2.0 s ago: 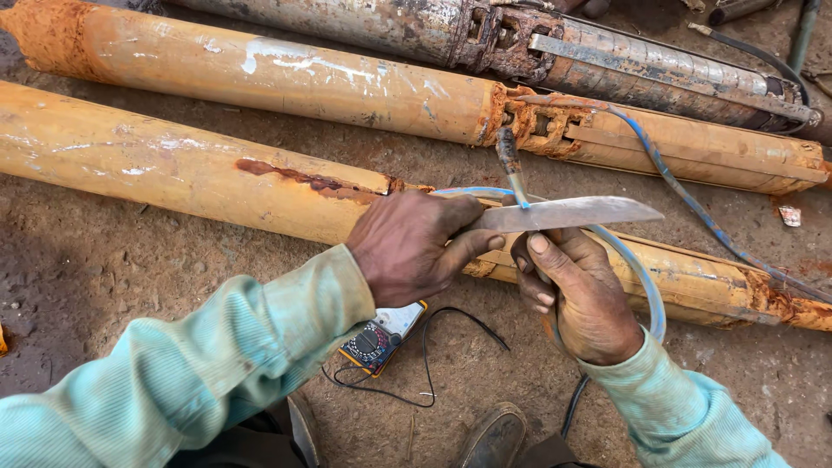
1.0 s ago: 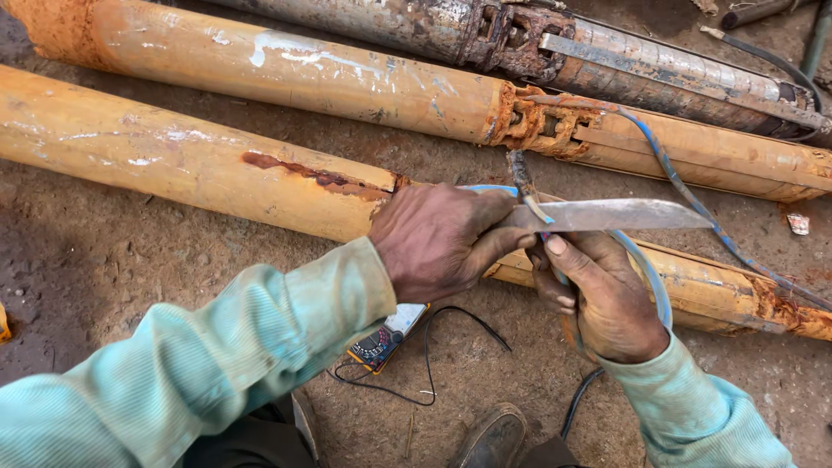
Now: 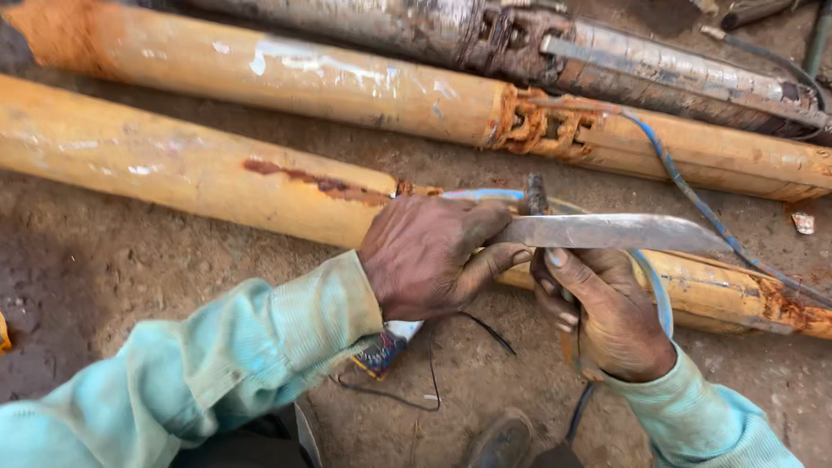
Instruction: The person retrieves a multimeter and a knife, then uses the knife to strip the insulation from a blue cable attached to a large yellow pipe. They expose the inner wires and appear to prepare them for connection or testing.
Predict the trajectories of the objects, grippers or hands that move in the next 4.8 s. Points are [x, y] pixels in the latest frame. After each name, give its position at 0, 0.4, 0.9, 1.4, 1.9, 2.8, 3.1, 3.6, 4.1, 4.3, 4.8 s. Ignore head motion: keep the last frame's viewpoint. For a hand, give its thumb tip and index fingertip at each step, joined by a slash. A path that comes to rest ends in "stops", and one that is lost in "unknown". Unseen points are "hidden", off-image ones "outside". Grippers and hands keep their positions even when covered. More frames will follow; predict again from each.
long steel knife: [591, 231] [590, 285] [577, 219] [574, 224] [593, 223] [298, 51] [598, 231] [592, 235] [599, 241] [597, 238] [600, 258]
flat blue cable: [647, 270] [623, 250] [635, 266] [633, 269] [648, 280] [633, 255] [649, 274] [640, 270] [639, 271] [640, 273] [611, 235]
piece of black tape: [534, 192] [537, 185] [539, 189] [528, 198] [549, 192] [536, 268] [551, 197] [542, 203] [547, 202] stops
thin blue insulation strip: hidden hidden hidden hidden hidden hidden hidden hidden [578, 237] [583, 241] [606, 208]
left hand: [514, 251]/[490, 231] [512, 300]/[483, 280] [509, 251]/[483, 233] [504, 248]/[485, 229] [518, 247]/[497, 228] [366, 63]/[354, 118] [478, 250]/[460, 237] [502, 253]/[479, 237] [512, 262]/[480, 246] [517, 258]/[486, 242] [434, 95]/[421, 108]
right hand: [561, 256]/[539, 256] [566, 262]/[550, 188] [559, 277]/[544, 233] [552, 253]/[533, 254] [566, 254]/[541, 249] [557, 297]/[519, 255] [569, 264]/[548, 220] [558, 271]/[539, 258] [562, 273]/[550, 210] [563, 273]/[539, 242] [576, 288]/[545, 211]

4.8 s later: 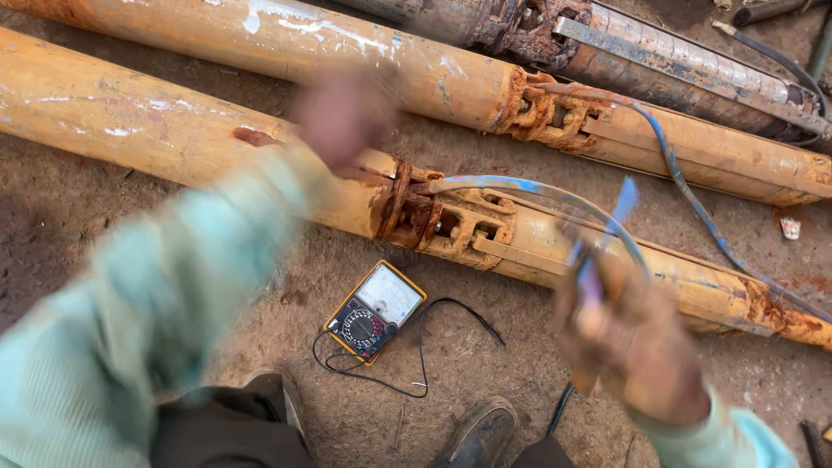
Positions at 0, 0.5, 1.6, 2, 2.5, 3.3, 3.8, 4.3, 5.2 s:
long steel knife: [607, 260] [608, 280] [506, 73] [618, 142] [618, 184] [607, 172] [527, 152] [514, 169] [533, 207]
flat blue cable: [624, 239] [632, 245] [587, 238] [636, 249] [677, 307] [651, 273] [654, 265] [644, 220] [625, 217]
piece of black tape: [559, 200] [563, 200] [584, 208] [558, 218] [589, 224] [553, 254] [524, 234] [498, 216] [519, 237]
thin blue insulation strip: [621, 211] [598, 246] [649, 244] [610, 266] [630, 246] [587, 264] [543, 250] [536, 224] [579, 253]
left hand: [452, 78]/[434, 92] [507, 274]/[482, 248] [443, 138]/[434, 153] [547, 222]/[525, 214] [523, 229]/[511, 277] [560, 276]/[575, 247] [531, 246]/[521, 244] [530, 291]/[529, 273] [532, 325]/[521, 316]
right hand: [585, 290]/[556, 209] [578, 275]/[552, 245] [600, 267]/[575, 204] [579, 258]/[548, 229] [583, 249]/[597, 188] [649, 247]/[558, 186] [508, 290]/[507, 257] [510, 260]/[501, 224] [541, 258]/[542, 237]

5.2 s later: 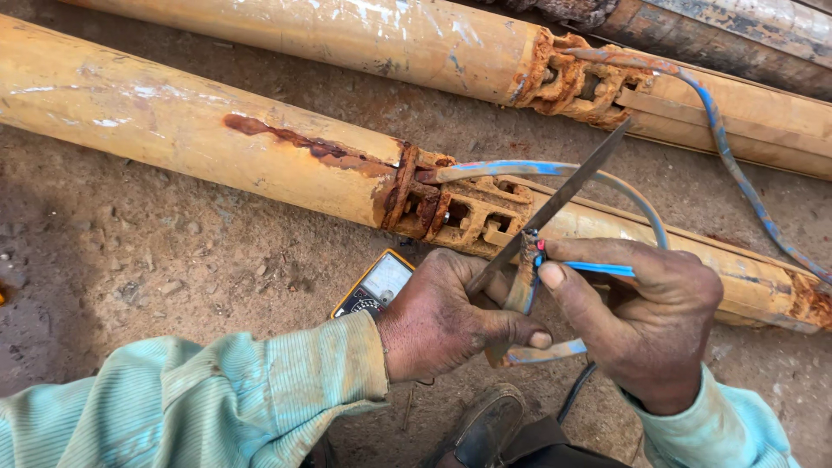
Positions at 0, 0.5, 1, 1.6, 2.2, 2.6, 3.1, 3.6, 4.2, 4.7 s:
long steel knife: [549, 208] [531, 207] [516, 207] [526, 192] [526, 202] [551, 193] [556, 198] [548, 207] [574, 196] [651, 253]
flat blue cable: [657, 227] [641, 237] [646, 257] [665, 273] [653, 250] [671, 326] [669, 304] [670, 329] [663, 302] [673, 310]
piece of black tape: [530, 243] [516, 248] [514, 240] [515, 221] [516, 230] [560, 217] [552, 219] [538, 236] [542, 244] [567, 286]
thin blue insulation strip: [598, 268] [587, 269] [577, 246] [471, 190] stops
left hand: [540, 343]/[530, 328] [533, 343]/[516, 329] [539, 338]/[522, 323] [533, 320]/[530, 308] [529, 325]/[530, 306] [551, 317]/[533, 325] [543, 309]/[529, 315] [533, 315]/[522, 315] [558, 327]/[537, 328] [598, 393]/[580, 365]
right hand: [554, 269]/[557, 246] [546, 260]/[543, 246] [548, 247]/[538, 242] [552, 253]/[540, 230] [536, 260]/[537, 246] [566, 233]/[564, 230] [561, 233]/[552, 212] [555, 239]/[556, 236] [548, 228]/[542, 228] [563, 259]/[544, 258]

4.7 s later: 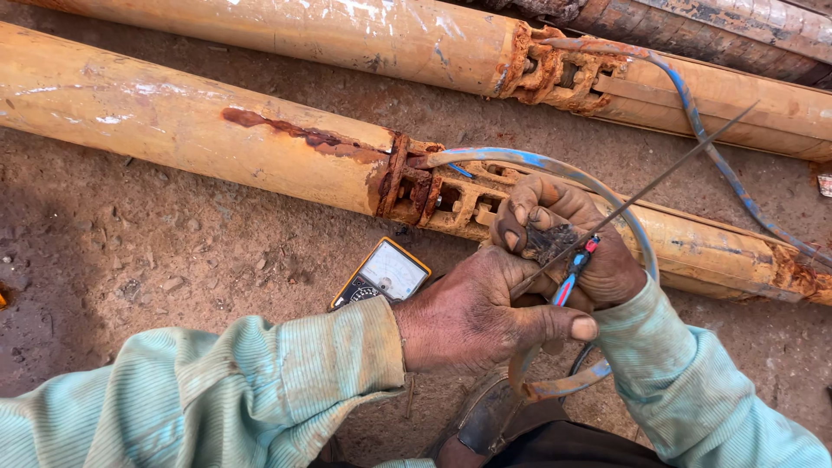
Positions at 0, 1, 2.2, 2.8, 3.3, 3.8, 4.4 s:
long steel knife: [624, 205] [495, 185] hidden [469, 158] [469, 168] [484, 182] [494, 163]
flat blue cable: [646, 254] [612, 315] [590, 313] [638, 282] [618, 321] [640, 258] [630, 244]
piece of black tape: [550, 243] [552, 212] [504, 197] [592, 158] [524, 185] stops
left hand: [582, 334]/[567, 320] [533, 280]/[502, 289] [498, 260]/[485, 271] [481, 221]/[479, 240] [472, 235]/[464, 257] [479, 243]/[446, 275] [489, 223]/[487, 236]
right hand: [545, 215]/[528, 219] [598, 184]/[593, 186] [614, 189]/[599, 199] [597, 174]/[596, 169] [543, 213]/[556, 211] [516, 209]/[550, 160] [495, 234]/[457, 219]

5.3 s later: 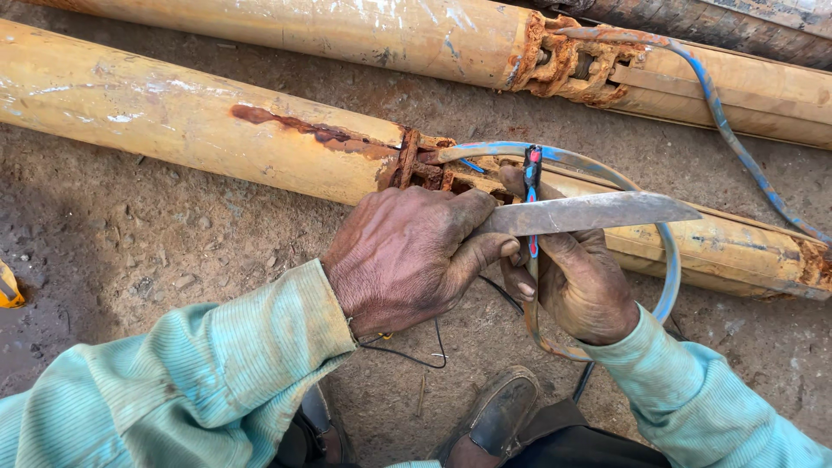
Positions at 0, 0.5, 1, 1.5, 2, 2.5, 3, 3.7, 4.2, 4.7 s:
long steel knife: [572, 213] [571, 208] [547, 192] [547, 127] [553, 219] [556, 224] [522, 153] [633, 298] [683, 340] [608, 318]
flat blue cable: [670, 247] [668, 248] [673, 247] [686, 249] [637, 245] [649, 261] [661, 277] [682, 336] [786, 421] outside
left hand: [507, 247]/[475, 232] [505, 240]/[471, 233] [476, 220]/[456, 181] [494, 181]/[483, 174] [481, 246]/[459, 221] [460, 246]/[454, 203] [459, 208]/[454, 203] [529, 313]/[533, 301] [594, 362]/[586, 361] [580, 369]/[574, 362]
right hand: [551, 222]/[520, 179] [548, 226]/[516, 185] [580, 221]/[535, 210] [593, 224]/[539, 185] [534, 232]/[498, 188] [549, 238]/[510, 217] [551, 290]/[511, 241] [547, 333]/[524, 327] [565, 447]/[553, 425] [665, 456]/[638, 436]

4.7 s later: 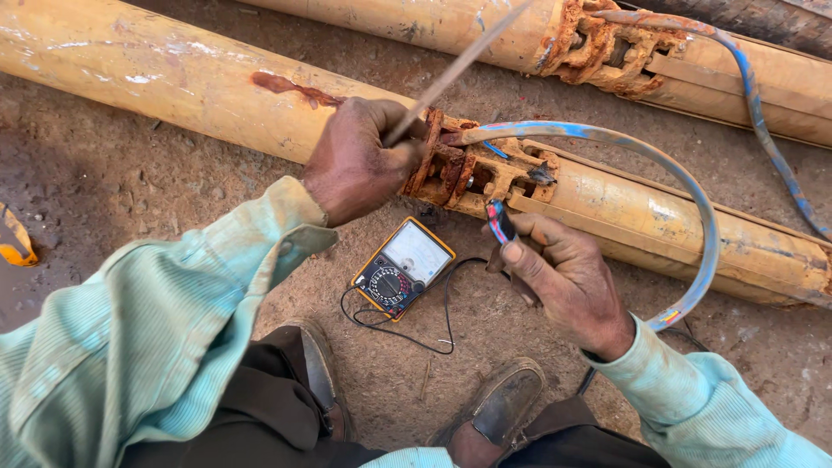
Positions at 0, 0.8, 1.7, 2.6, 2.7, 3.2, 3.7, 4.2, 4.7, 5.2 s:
long steel knife: [451, 74] [784, 385] outside [752, 116] [739, 74] [719, 110] [685, 134] [682, 87] [711, 70] [771, 103]
flat blue cable: [709, 227] outside outside outside outside outside outside outside outside outside
left hand: [421, 146]/[420, 146] [672, 381]/[692, 351] outside/[803, 214] [696, 197]/[669, 204] [702, 184]/[670, 178] [669, 204]/[641, 201] [667, 221]/[635, 207] [675, 208]/[649, 200] [707, 203]/[684, 200] [754, 196]/[720, 183]
right hand: [511, 251]/[494, 243] [684, 358]/[648, 352] [819, 145]/[782, 147] [682, 195]/[677, 171] [665, 207]/[661, 183] [640, 227]/[626, 215] [652, 239]/[644, 224] [663, 232]/[649, 213] [742, 210]/[694, 212] [753, 199]/[695, 214]

